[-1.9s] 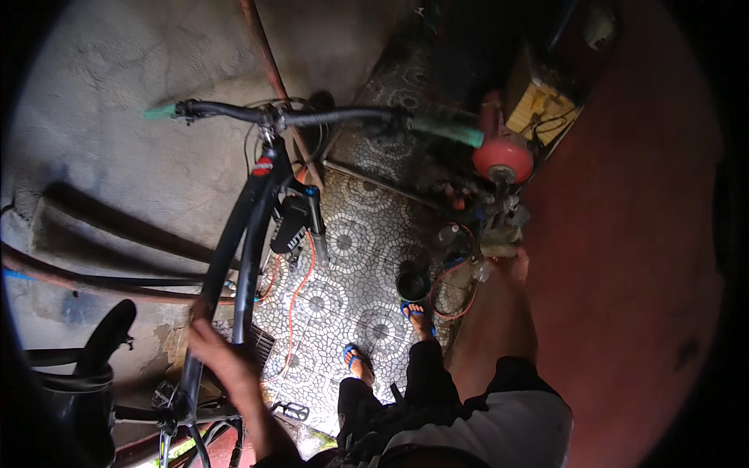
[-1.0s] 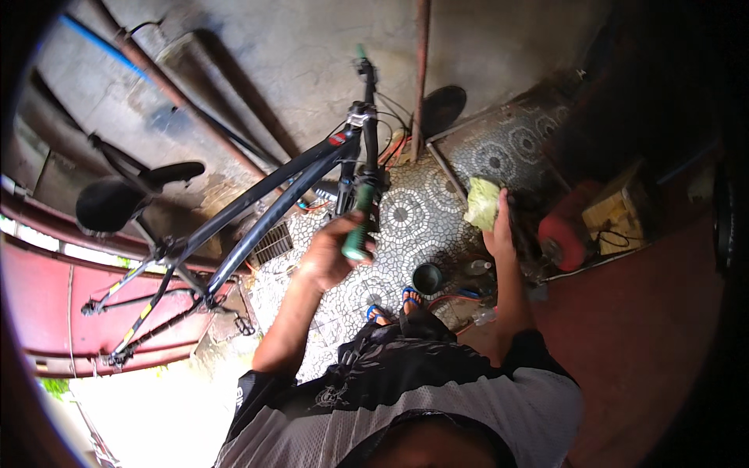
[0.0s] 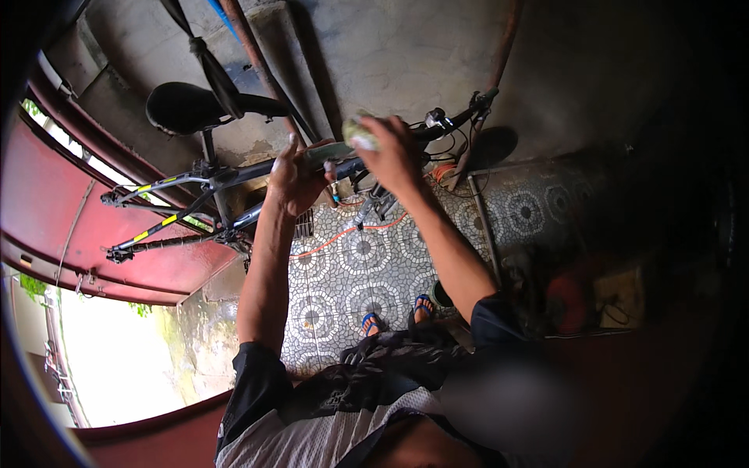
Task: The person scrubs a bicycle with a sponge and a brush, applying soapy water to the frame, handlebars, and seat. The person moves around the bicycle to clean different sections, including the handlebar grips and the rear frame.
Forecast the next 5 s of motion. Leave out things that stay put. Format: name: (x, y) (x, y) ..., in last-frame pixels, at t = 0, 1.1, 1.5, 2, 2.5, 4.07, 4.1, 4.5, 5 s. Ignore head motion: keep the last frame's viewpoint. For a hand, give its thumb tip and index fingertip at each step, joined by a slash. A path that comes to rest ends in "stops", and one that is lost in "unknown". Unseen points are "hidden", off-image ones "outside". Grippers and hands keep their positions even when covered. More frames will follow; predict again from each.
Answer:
black bicycle without wheels: (260, 170) (251, 163) (271, 156) (300, 163) (300, 169) (332, 149) (334, 149) (352, 155) (345, 163)
yellow-green sponge: (359, 136) (394, 112) (404, 105) (400, 146) (374, 178) (427, 126) (435, 123) (497, 138) (506, 141)
left hand: (294, 131)/(333, 141) (302, 129)/(282, 121) (329, 120)/(324, 106) (342, 136)/(340, 125) (343, 148)/(341, 136) (323, 139)/(315, 134) (323, 142)/(315, 137) (326, 153)/(323, 149) (307, 169)/(302, 163)
right hand: (351, 150)/(354, 123) (331, 115)/(343, 112) (392, 113)/(394, 97) (401, 148)/(400, 139) (385, 178)/(380, 171) (438, 137)/(437, 119) (446, 132)/(444, 116) (490, 141)/(497, 132) (503, 144)/(509, 135)

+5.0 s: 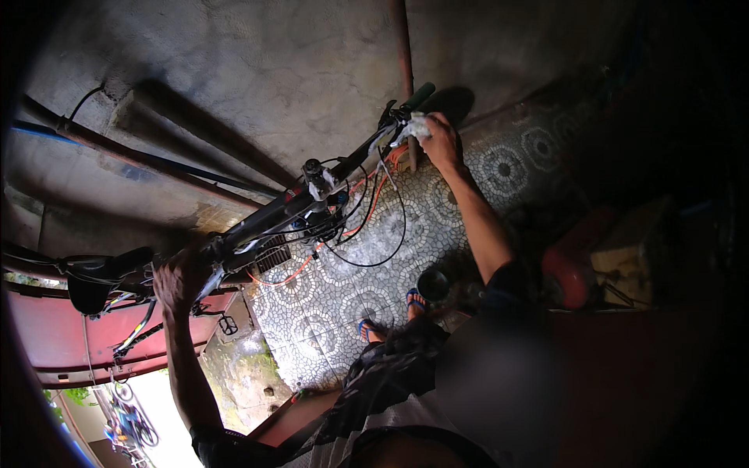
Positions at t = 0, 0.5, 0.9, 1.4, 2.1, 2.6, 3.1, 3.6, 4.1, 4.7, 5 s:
black bicycle without wheels: (228, 240) (243, 234) (239, 240) (240, 249) (242, 255) (238, 252) (242, 239) (217, 250) (207, 247) (212, 254) (216, 259)
yellow-green sponge: (414, 128) (361, 161) (378, 142) (437, 106) (449, 153) (498, 122) (382, 190) (328, 199) (337, 176) (363, 172) (386, 160)
left hand: (197, 262)/(190, 260) (210, 265)/(203, 260) (212, 269)/(206, 267) (208, 283)/(200, 284) (211, 294)/(206, 298) (215, 295)/(215, 291) (234, 283)/(235, 272) (237, 275)/(238, 272) (242, 267)/(242, 270) (266, 291)/(261, 283) (280, 304)/(271, 291)
right hand: (413, 132)/(416, 119) (379, 155)/(371, 142) (395, 141)/(381, 131) (431, 116)/(428, 104) (450, 137)/(452, 134) (497, 126)/(506, 116) (399, 203)/(385, 187) (355, 198)/(336, 201) (342, 175)/(340, 174) (359, 166)/(356, 161) (373, 157)/(371, 155)

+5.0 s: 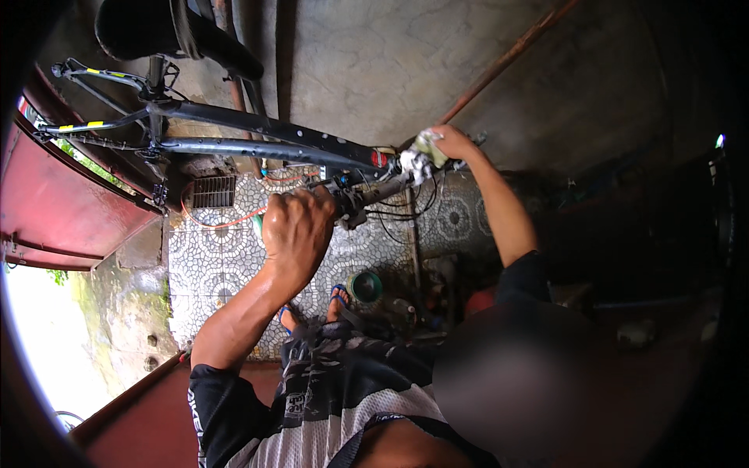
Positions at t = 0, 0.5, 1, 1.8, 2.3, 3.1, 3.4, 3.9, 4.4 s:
black bicycle without wheels: (272, 129) (273, 122) (264, 110) (302, 114) (298, 118) (305, 130) (296, 119) (287, 117) (296, 113)
yellow-green sponge: (428, 147) (387, 149) (400, 173) (416, 203) (380, 184) (415, 138) (431, 138) (378, 167) (427, 156)
left hand: (318, 212)/(314, 194) (321, 214)/(325, 187) (324, 192)/(325, 166) (282, 154)/(285, 146) (268, 140)/(262, 140) (285, 123)/(277, 125) (285, 120)/(280, 122) (275, 130)/(278, 125) (284, 136)/(283, 133)
right hand: (422, 139)/(417, 137) (386, 153)/(390, 147) (392, 142)/(386, 136) (425, 208)/(425, 203) (389, 177)/(385, 160) (416, 151)/(425, 137) (415, 149)/(432, 138) (383, 165)/(395, 152) (432, 155)/(442, 152)

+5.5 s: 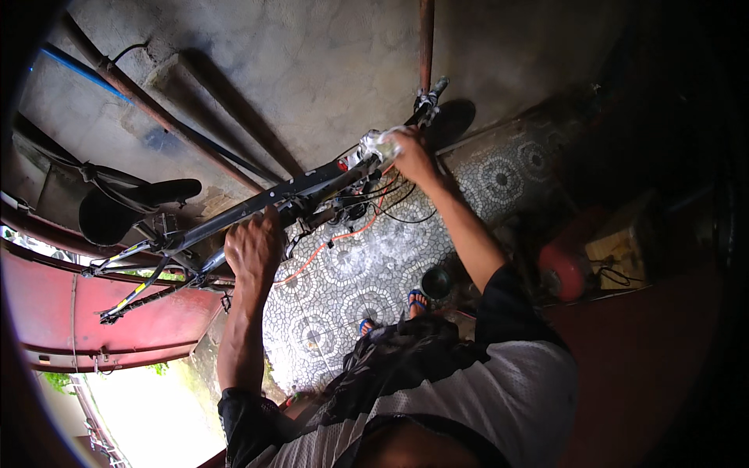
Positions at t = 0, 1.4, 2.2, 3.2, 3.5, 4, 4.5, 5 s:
black bicycle without wheels: (258, 204) (255, 215) (252, 204) (225, 205) (210, 212) (202, 213) (238, 170) (246, 171)
yellow-green sponge: (385, 145) (371, 146) (354, 188) (294, 217) (299, 186) (236, 201) (382, 171) (434, 295)
left hand: (268, 220)/(266, 209) (300, 252)/(291, 236) (284, 235)/(281, 225) (265, 190)/(262, 182) (256, 170)/(258, 167) (221, 192)/(238, 186) (211, 182)/(212, 171) (241, 203)/(242, 191)
right hand: (398, 142)/(392, 131) (369, 148)/(371, 142) (359, 197)/(358, 179) (304, 209)/(295, 204) (307, 207)/(306, 183) (251, 210)/(240, 183) (380, 178)/(385, 167) (436, 293)/(441, 294)

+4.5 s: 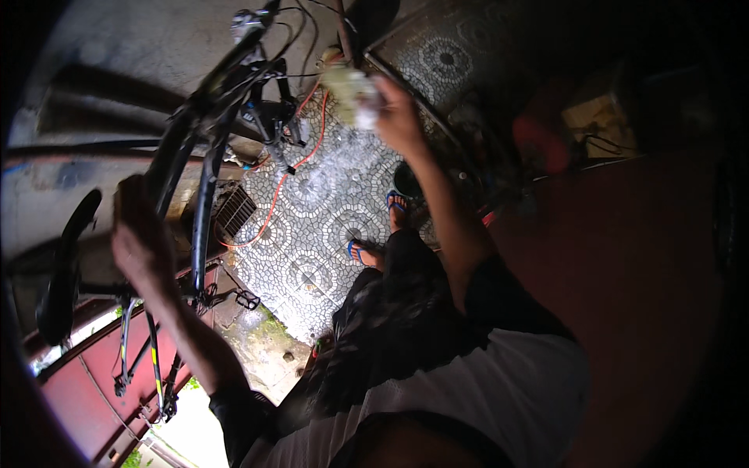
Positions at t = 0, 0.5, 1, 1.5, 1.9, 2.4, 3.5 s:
black bicycle without wheels: (170, 164) (177, 156) (200, 147) (171, 168) (165, 192) (132, 250) (133, 227)
yellow-green sponge: (350, 92) (414, 196) hidden hidden hidden hidden hidden
red scrub brush: hidden hidden hidden (409, 196) (409, 153) (152, 248) (134, 199)
left hand: (146, 199)/(141, 185) (189, 196)/(184, 181) (217, 175)/(213, 167) (188, 201)/(183, 193) (144, 234)/(141, 232) (142, 226)/(145, 202) (152, 201)/(154, 192)
right hand: (350, 101)/(352, 86) (416, 194)/(420, 193) (405, 202)/(408, 194) (404, 194)/(408, 186) (405, 152)/(404, 154) (176, 253)/(139, 223) (155, 211)/(133, 187)

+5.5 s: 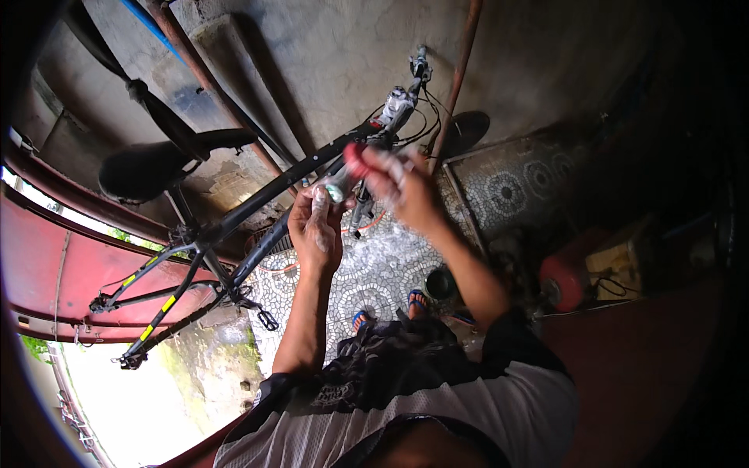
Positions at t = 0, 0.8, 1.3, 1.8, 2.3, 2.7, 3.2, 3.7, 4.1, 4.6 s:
black bicycle without wheels: (281, 185) (295, 200) (337, 196) (334, 193) (326, 199) (338, 199) (332, 195) (325, 209) (300, 197) (296, 197)
red scrub brush: (359, 160) (464, 186) (480, 285) (441, 252) (448, 261) (465, 224) (461, 219) (465, 210) (467, 245) (465, 282)
left hand: (319, 189)/(328, 187) (407, 220)/(418, 220) (485, 228)/(495, 234) (470, 225)/(477, 228) (466, 217)/(469, 219) (447, 198)/(462, 213) (427, 203)/(445, 209) (456, 269)/(459, 258) (488, 287)/(476, 271) (483, 295)/(473, 275)
right hand: (371, 174)/(370, 146) (453, 206)/(476, 173) (455, 296)/(495, 275) (438, 281)/(478, 263) (435, 280)/(474, 259) (465, 254)/(471, 230) (463, 244)/(467, 217) (466, 216)/(466, 197) (470, 265)/(468, 250) (478, 298)/(472, 289)

